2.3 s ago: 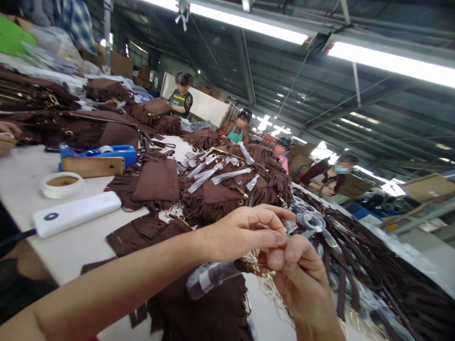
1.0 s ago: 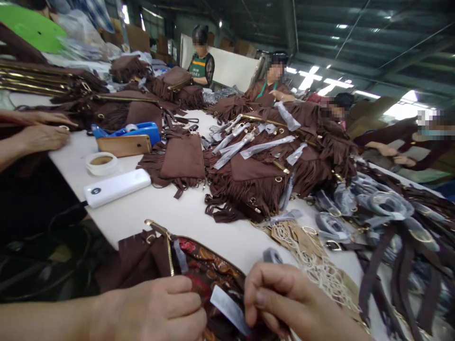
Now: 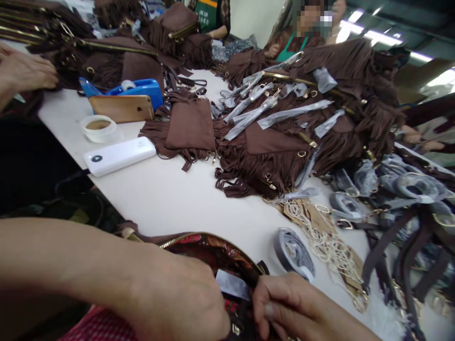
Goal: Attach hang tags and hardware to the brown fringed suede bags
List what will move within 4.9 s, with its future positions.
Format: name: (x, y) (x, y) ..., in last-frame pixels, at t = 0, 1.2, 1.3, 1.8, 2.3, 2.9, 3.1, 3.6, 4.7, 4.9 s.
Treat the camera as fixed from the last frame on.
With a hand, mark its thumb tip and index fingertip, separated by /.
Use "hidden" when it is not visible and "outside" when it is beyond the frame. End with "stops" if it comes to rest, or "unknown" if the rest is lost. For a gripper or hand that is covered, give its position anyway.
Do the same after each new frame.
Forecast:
brown fringed suede bag with gold zipper: (203, 279) (207, 288) (207, 289) (208, 289) (205, 288) (202, 294) (201, 295) (203, 291) (196, 275) (195, 275)
left hand: (191, 338)/(200, 340) (237, 329)/(239, 325) (238, 323)/(239, 322) (230, 302)/(245, 313) (232, 315)/(243, 328) (225, 312)/outside (238, 320)/(244, 335) (238, 270)/(243, 275) (249, 252)/(243, 251) (247, 254)/(242, 255)
right hand: (254, 308)/(259, 340) (272, 320)/outside (271, 320)/outside (263, 315)/outside (250, 322)/outside (246, 330)/outside (246, 325)/outside (287, 265)/(278, 275) (245, 254)/(254, 256) (245, 253)/(251, 257)

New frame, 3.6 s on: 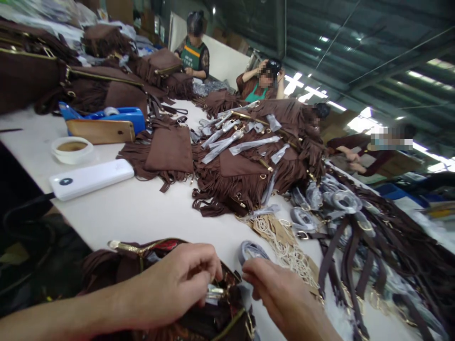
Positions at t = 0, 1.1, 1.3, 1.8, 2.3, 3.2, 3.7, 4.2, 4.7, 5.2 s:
left hand: (209, 285)/(214, 290) (220, 267)/(216, 268) (218, 269)/(215, 273) (213, 276)/(214, 281) (209, 280)/(209, 289) (208, 275)/(209, 286) (205, 282)/(208, 290) (205, 283)/(207, 292) (205, 282)/(208, 290) (206, 283)/(206, 294)
right hand: (252, 277)/(246, 287) (217, 271)/(226, 273) (218, 270)/(224, 274) (216, 277)/(224, 281) (216, 280)/(223, 287) (218, 288)/(221, 280) (222, 283)/(224, 288) (222, 282)/(226, 288) (222, 282)/(226, 288) (223, 283)/(229, 295)

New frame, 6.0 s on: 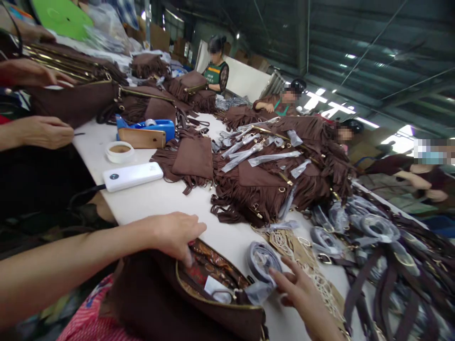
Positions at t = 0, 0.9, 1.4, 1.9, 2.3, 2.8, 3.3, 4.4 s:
brown fringed suede bag with gold zipper: (181, 296) (213, 236) (193, 226) (172, 242) (170, 252) (196, 242) (210, 201) (186, 210)
coiled strap in plastic wrap: (264, 262) (225, 224) (226, 228) hidden hidden hidden hidden hidden
left hand: (187, 265)/(196, 241) (221, 202)/(217, 205) (177, 204)/(199, 195) (195, 187)/(201, 203) (188, 202)/(187, 205) (219, 173)/(208, 174) (180, 138)/(173, 135) (225, 246)/(249, 243)
right hand: (273, 264)/(277, 259) (237, 236)/(225, 220) (237, 226)/(230, 224) unknown

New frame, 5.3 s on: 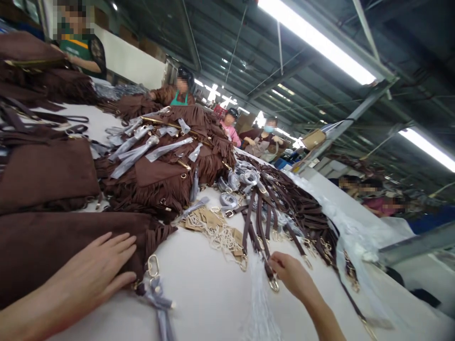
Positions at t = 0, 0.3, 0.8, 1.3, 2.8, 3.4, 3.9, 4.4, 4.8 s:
kraft paper hang tag with string: hidden hidden (236, 243) (249, 223) hidden (177, 251) (180, 242) (177, 246) (176, 246)
left hand: (134, 272)/(141, 251) (135, 264)/(145, 251) (166, 261)/(168, 267) (161, 260)/(167, 267) (152, 238)/(160, 235) (153, 252)/(164, 255) (150, 257)/(158, 267) (157, 260)/(159, 265) (149, 266)/(152, 276)
right hand: (269, 261)/(272, 271) (263, 267)/(267, 280) (238, 239)/(230, 231) (248, 223)/(252, 227) (156, 238)/(156, 224) (185, 233)/(185, 241) (171, 268)/(174, 276) (155, 271)/(158, 279) (160, 278)/(166, 283)

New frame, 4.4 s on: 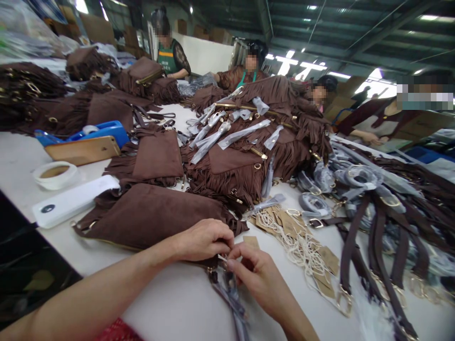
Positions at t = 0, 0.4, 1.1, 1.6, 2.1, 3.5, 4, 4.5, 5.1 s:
kraft paper hang tag with string: (250, 243) (250, 243) (250, 243) (250, 241) (250, 240) (230, 252) stops
left hand: (229, 249)/(231, 256) (221, 251)/(224, 263) (217, 259)/(219, 266) (213, 261)/(215, 264) (210, 259)/(211, 263) (211, 263)/(212, 270) (215, 265)/(216, 268) (215, 258)/(216, 264) (213, 256)/(213, 263)
right hand: (228, 262)/(231, 270) (233, 271)/(239, 278) (239, 260)/(238, 268) (235, 263)/(231, 269) (229, 264)/(226, 273) (222, 272)/(234, 287) (220, 281)/(222, 295) (227, 272)/(219, 281) (221, 271)/(219, 278)

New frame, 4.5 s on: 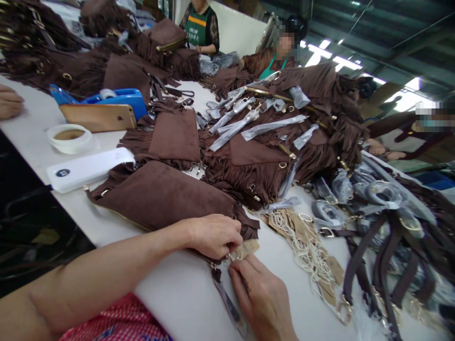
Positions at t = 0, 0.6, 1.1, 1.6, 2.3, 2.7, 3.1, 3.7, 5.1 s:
kraft paper hang tag with string: (248, 247) (247, 248) (244, 246) (243, 247) (249, 245) (246, 245) (230, 260) (239, 250) (231, 261)
left hand: (228, 250)/(229, 256) (225, 247)/(226, 255) (223, 245)/(224, 252) (221, 247)/(223, 256) (231, 252)/(225, 257) (230, 232)/(230, 238) (229, 223)/(232, 230) (226, 238)/(229, 246) (225, 227)/(228, 230)
right hand: (240, 266)/(230, 272) (233, 263)/(229, 269) (227, 261)/(224, 265) (229, 259)/(225, 263) (228, 260)/(226, 256) (237, 268)/(230, 246) (230, 238)/(227, 248) (251, 244)/(246, 249) (238, 249)/(237, 260)

